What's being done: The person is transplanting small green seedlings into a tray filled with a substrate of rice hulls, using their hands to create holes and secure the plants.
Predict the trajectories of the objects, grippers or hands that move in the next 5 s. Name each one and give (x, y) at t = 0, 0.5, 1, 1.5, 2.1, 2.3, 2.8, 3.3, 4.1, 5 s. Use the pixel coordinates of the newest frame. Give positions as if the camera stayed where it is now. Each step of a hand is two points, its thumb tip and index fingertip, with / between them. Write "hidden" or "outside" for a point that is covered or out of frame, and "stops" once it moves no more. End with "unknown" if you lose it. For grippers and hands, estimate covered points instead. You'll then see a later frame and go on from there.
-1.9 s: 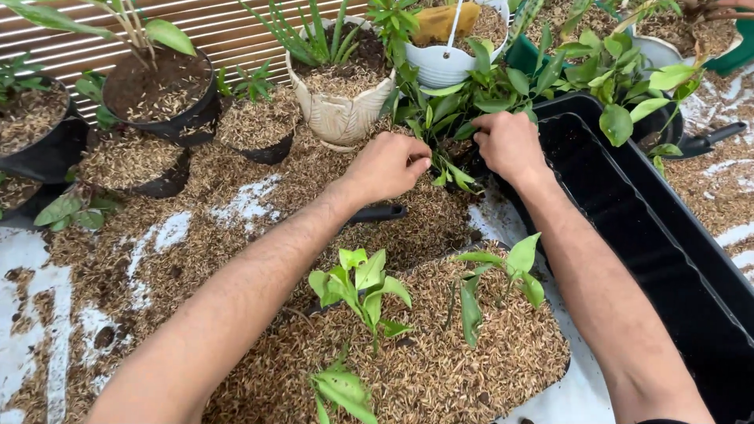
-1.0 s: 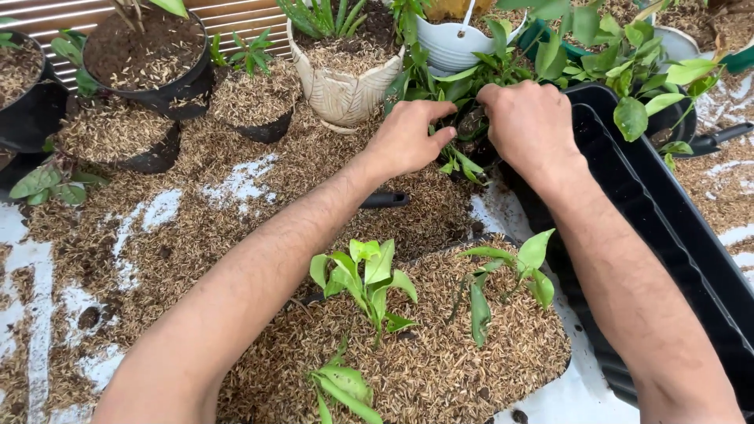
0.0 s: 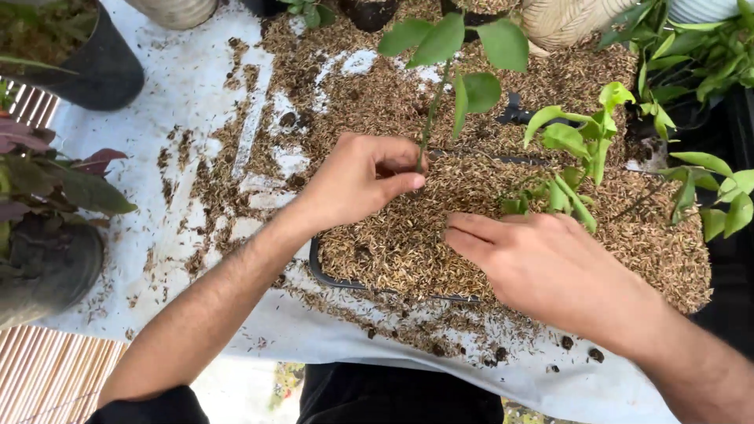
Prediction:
seedling with several broad dark green leaves: (448, 66) (431, 120) (429, 121) (437, 144) (455, 146) (446, 147) (467, 157) (465, 150) (464, 145) (459, 150)
left hand: (420, 184)/(426, 180) (396, 205)/(409, 192) (396, 207)/(407, 195) (398, 211)/(410, 201) (406, 216)/(418, 208) (409, 216)/(419, 208) (425, 216)/(429, 209) (414, 208)/(419, 215) (395, 202)/(429, 195) (430, 193)/(427, 199)
right hand: (516, 250)/(452, 235) (462, 222)/(463, 230) (454, 220)/(461, 229) (438, 217)/(445, 229) (447, 215)/(458, 224) (448, 219)/(460, 228) (508, 267)/(483, 249) (434, 290)/(452, 253) (410, 292)/(426, 231) (431, 282)/(455, 227)

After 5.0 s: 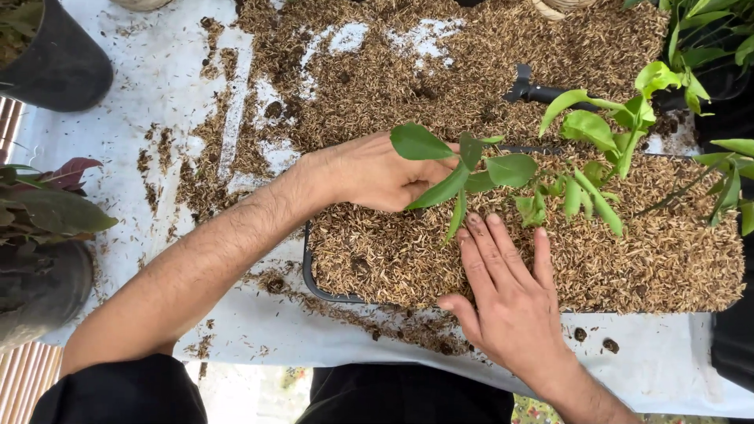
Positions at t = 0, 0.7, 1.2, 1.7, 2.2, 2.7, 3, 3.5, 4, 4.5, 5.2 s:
seedling with several broad dark green leaves: (464, 168) (432, 177) stops
left hand: (432, 196)/(429, 202) (381, 202)/(416, 180) (397, 219)/(431, 182) (421, 273)/(416, 191) (401, 236)/(406, 180) (388, 243)/(399, 193) (386, 249)/(397, 196) (381, 266)/(390, 208) (329, 282)/(335, 243) (317, 274)/(329, 244) (314, 259)/(326, 240)
right hand: (436, 300)/(461, 236) (423, 283)/(458, 207) (410, 232)/(453, 173) (403, 329)/(422, 251) (410, 339)/(425, 250) (399, 317)/(418, 244) (389, 337)/(405, 255) (399, 326)/(416, 248) (353, 315)/(359, 240) (367, 294)/(370, 220) (343, 285)/(354, 221)

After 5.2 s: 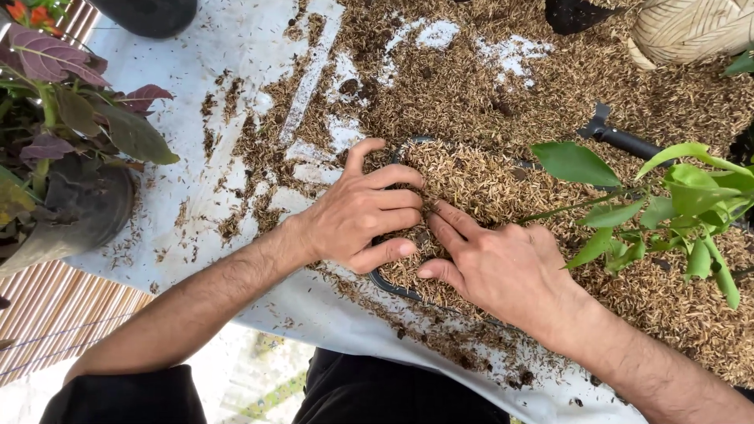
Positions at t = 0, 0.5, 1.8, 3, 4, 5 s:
left hand: (412, 247)/(407, 229) (405, 251)/(410, 228) (409, 243)/(409, 227) (436, 231)/(417, 206) (421, 243)/(411, 236) (416, 246)/(407, 232)
right hand: (418, 278)/(432, 217) (418, 272)/(437, 216) (408, 269)/(426, 211) (411, 256)/(446, 191) (412, 274)/(427, 211) (407, 266)/(436, 217)

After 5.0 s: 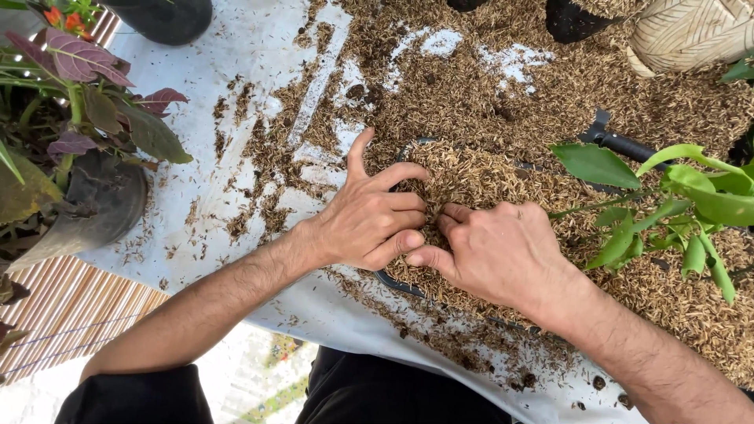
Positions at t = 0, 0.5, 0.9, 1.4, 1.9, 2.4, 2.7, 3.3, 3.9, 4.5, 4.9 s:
left hand: (419, 240)/(411, 230) (425, 246)/(407, 232) (430, 243)/(410, 232) (466, 210)/(467, 198) (677, 94)/(660, 102) outside outside outside outside (751, 117)/(749, 118) (745, 112)/(749, 116)
right hand: (410, 262)/(439, 216) (426, 278)/(452, 213) (455, 296)/(481, 218) (560, 318)/(575, 282) unknown

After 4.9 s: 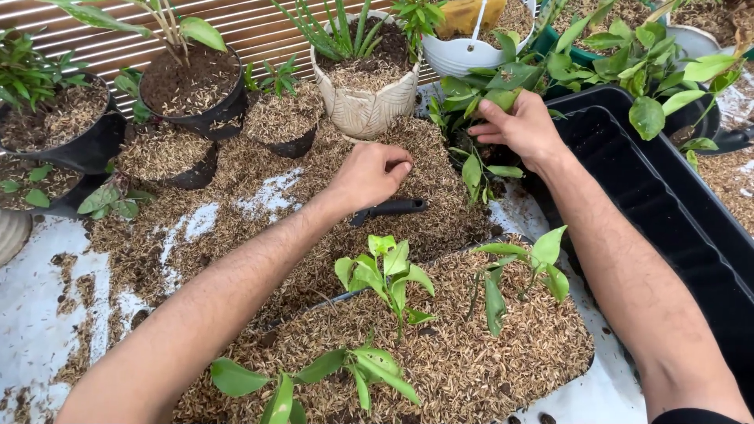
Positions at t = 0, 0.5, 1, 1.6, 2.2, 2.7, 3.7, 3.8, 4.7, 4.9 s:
small three-leaf seedling: (501, 90) (453, 81) (74, 345) outside outside outside outside outside outside outside
left hand: (405, 172)/(415, 167) (406, 167)/(405, 129) (241, 286)/(210, 310) outside outside outside outside outside outside/(209, 421) outside/(210, 416)
right hand: (482, 104)/(478, 103) (447, 86)/(445, 91) (187, 259)/(200, 250) outside outside outside outside/(258, 418) outside/(260, 418) outside outside

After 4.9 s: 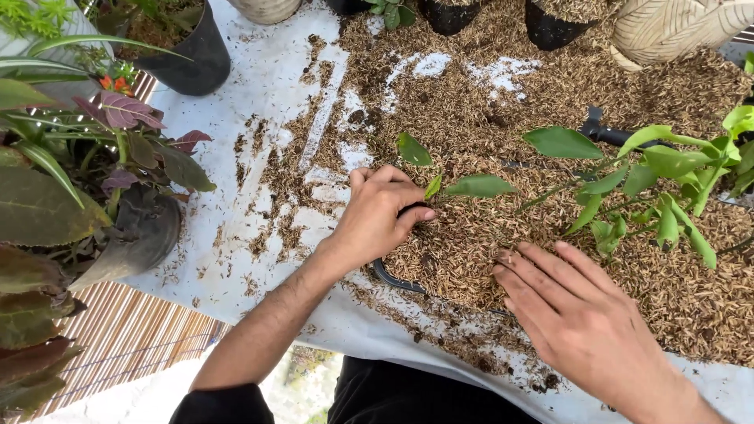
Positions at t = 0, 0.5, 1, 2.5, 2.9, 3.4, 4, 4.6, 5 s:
small three-leaf seedling: (438, 180) (436, 187) (442, 183) (422, 181) stops
left hand: (431, 217)/(431, 199) (421, 216)/(427, 199) (414, 210)/(427, 195) (398, 185)/(441, 173) (414, 230)/(430, 197) (423, 235)/(435, 180) (439, 252)/(488, 182) (419, 253)/(441, 187) (422, 241)/(429, 181)
right hand: (511, 302)/(496, 271) (442, 296)/(447, 246) (403, 306)/(408, 247) (427, 261)/(460, 205) (440, 285)/(458, 232) (471, 273)/(499, 222) (476, 246)/(506, 197) (426, 307)/(451, 237) (410, 276)/(435, 211)

